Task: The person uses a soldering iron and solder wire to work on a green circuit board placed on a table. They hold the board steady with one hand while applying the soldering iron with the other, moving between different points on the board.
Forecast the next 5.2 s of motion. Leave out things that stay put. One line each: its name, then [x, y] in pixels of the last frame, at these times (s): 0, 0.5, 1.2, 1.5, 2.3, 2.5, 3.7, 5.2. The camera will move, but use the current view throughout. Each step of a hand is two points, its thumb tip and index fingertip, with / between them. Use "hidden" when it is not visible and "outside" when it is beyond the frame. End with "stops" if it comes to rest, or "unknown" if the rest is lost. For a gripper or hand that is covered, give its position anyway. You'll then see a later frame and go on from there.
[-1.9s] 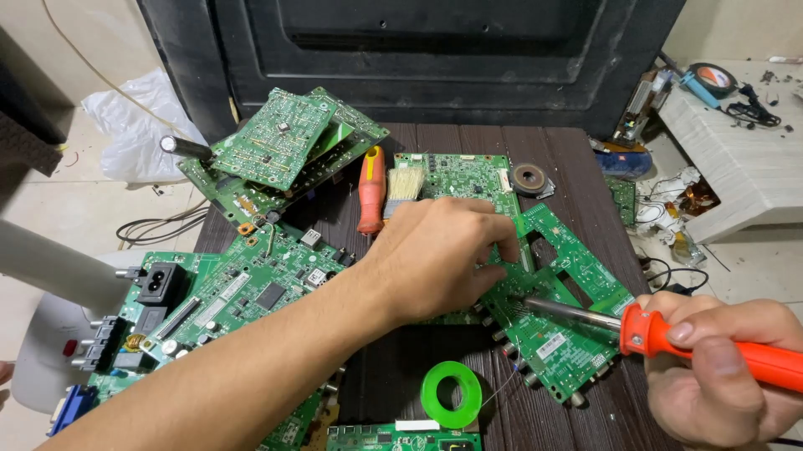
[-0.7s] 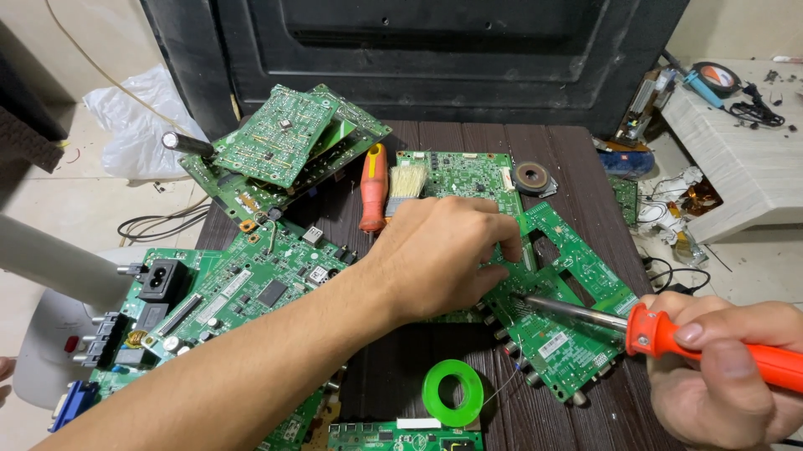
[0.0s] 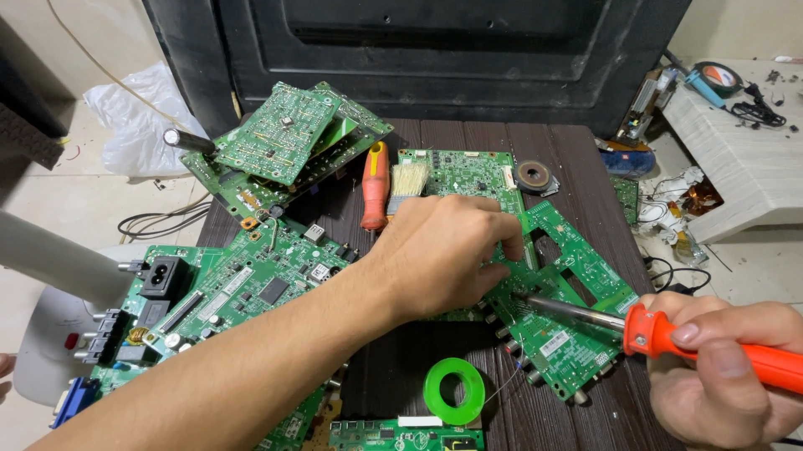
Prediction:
orange-handled soldering iron: [657, 333] [660, 331] [745, 285] outside [784, 266] [775, 268] [733, 283] [685, 325]
green spool of solder wire: [454, 391] [454, 391] [454, 391] [454, 391] [454, 391] [454, 391] [464, 405] [450, 280]
left hand: [496, 270]/[505, 256] [497, 270]/[506, 255] [501, 273]/[505, 259] [506, 256]/[498, 253] [472, 110]/[463, 82] [436, 90]/[432, 55] outside/[447, 358] [493, 300]/[474, 299]
right hand: [716, 347]/[694, 338] [724, 346]/[701, 338] [794, 317]/[774, 311] outside/[783, 321] [795, 319]/[791, 307] [770, 324]/[770, 314] [753, 319]/[752, 291] [744, 360]/[716, 337]

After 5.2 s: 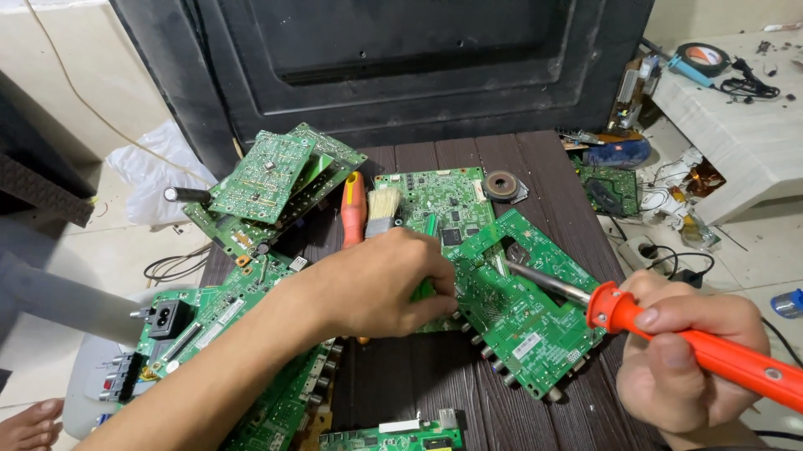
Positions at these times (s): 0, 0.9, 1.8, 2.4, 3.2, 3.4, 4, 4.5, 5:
orange-handled soldering iron: [624, 313] [601, 332] stops
green spool of solder wire: [424, 292] [415, 290] [416, 292] [416, 292] [421, 310] [402, 366] stops
left hand: [453, 307]/[438, 308] [436, 308]/[429, 310] [437, 310]/[430, 310] [435, 309]/[430, 311] [435, 330]/[438, 332] [457, 345]/[432, 340] [471, 286]/[461, 276] [472, 281]/[453, 280] [470, 282]/[450, 282]
right hand: [671, 341]/[655, 322] [643, 357]/[627, 340] [643, 358]/[625, 347] [643, 358]/[625, 347] [645, 357]/[630, 349] [649, 355]/[629, 348] [646, 359]/[629, 348] [642, 358]/[626, 347] [649, 362]/[634, 348]

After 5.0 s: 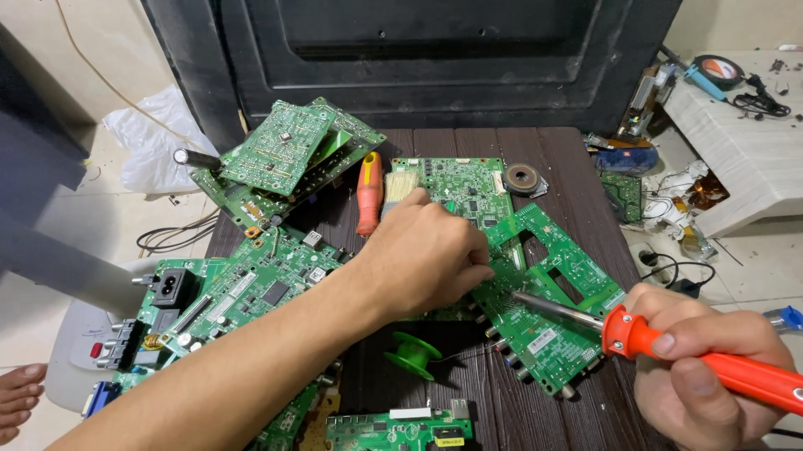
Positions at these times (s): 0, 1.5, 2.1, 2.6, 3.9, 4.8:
orange-handled soldering iron: [636, 336] [671, 309] [654, 332] [678, 310] [626, 319] [625, 320]
left hand: [490, 273]/[469, 272] [494, 272]/[473, 273] [492, 274]/[475, 275] [498, 265]/[480, 261] [453, 264]/[456, 273] [452, 265]/[453, 271]
right hand: [687, 365]/[667, 350] [726, 320]/[698, 323] [670, 354]/[675, 331] [738, 340]/[704, 327] [675, 342]/[657, 324] [674, 343]/[660, 327]

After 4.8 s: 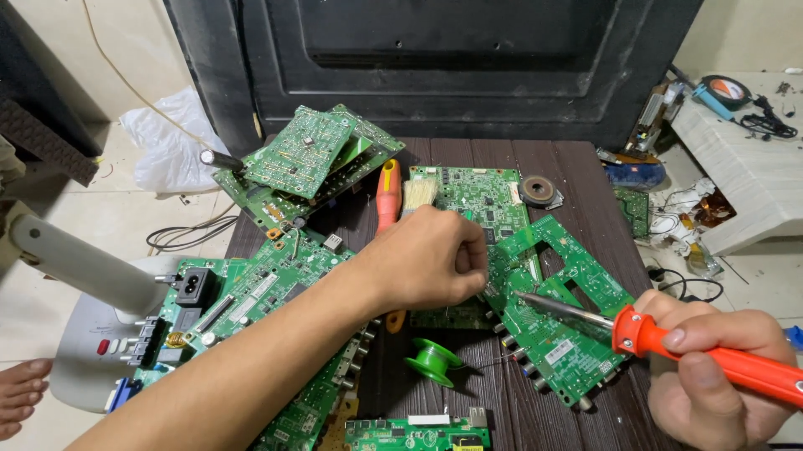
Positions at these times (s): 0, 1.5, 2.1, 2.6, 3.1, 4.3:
left hand: [471, 276]/[472, 282] [475, 270]/[477, 274] [476, 263]/[476, 267] [478, 262]/[476, 268] [480, 263]/[478, 268] [485, 275]/[487, 278]

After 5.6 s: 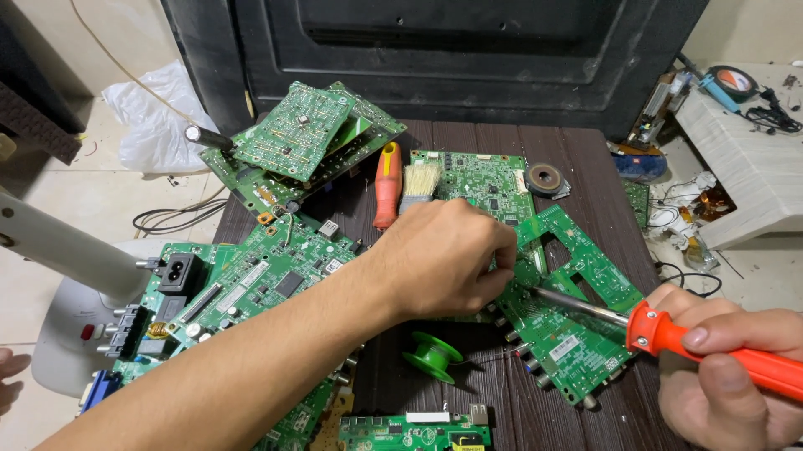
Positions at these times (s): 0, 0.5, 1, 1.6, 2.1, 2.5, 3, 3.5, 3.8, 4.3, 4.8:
orange-handled soldering iron: [660, 332] [659, 334] [658, 334] [692, 320] [703, 313] [706, 312] [705, 309] [693, 314] [686, 311] [683, 316] [682, 319]
left hand: [490, 270]/[490, 275] [492, 269]/[491, 273] [491, 270]/[490, 274] [489, 268]/[488, 275] [494, 264]/[495, 272] [501, 257]/[500, 262] [513, 261]/[508, 259] [498, 257]/[494, 261] [495, 260]/[492, 262] [503, 260]/[497, 256] [501, 258]/[494, 254]
right hand: [723, 365]/[698, 344] [718, 367]/[693, 351] [719, 363]/[697, 350] [766, 359]/[741, 335] [774, 347]/[756, 331] [770, 344]/[745, 324] [772, 337]/[739, 319] [755, 346]/[726, 324] [745, 341]/[721, 320] [741, 348]/[719, 322] [741, 353]/[715, 326]

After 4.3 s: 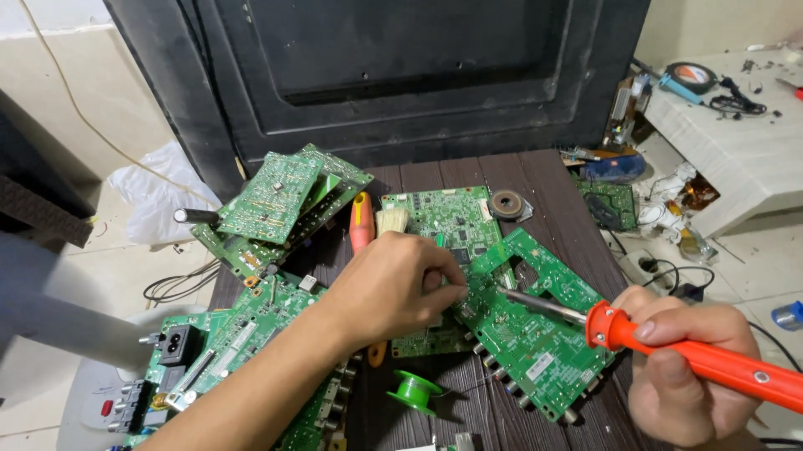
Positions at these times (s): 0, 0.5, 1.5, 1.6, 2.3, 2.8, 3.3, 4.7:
orange-handled soldering iron: [620, 330] [620, 333] [603, 330] [593, 327] [582, 331] [583, 331] [578, 333] [596, 328]
left hand: [463, 294]/[458, 290] [461, 292]/[455, 289] [447, 291]/[447, 292] [446, 291]/[446, 293] [443, 291]/[448, 291] [446, 293]/[447, 296] [450, 295]/[444, 297] [443, 293]/[446, 293]
right hand: [669, 354]/[653, 331] [668, 359]/[651, 336] [651, 350]/[642, 331] [634, 344]/[629, 322] [621, 352]/[616, 329] [625, 348]/[617, 329] [617, 352]/[608, 332] [635, 352]/[632, 332]

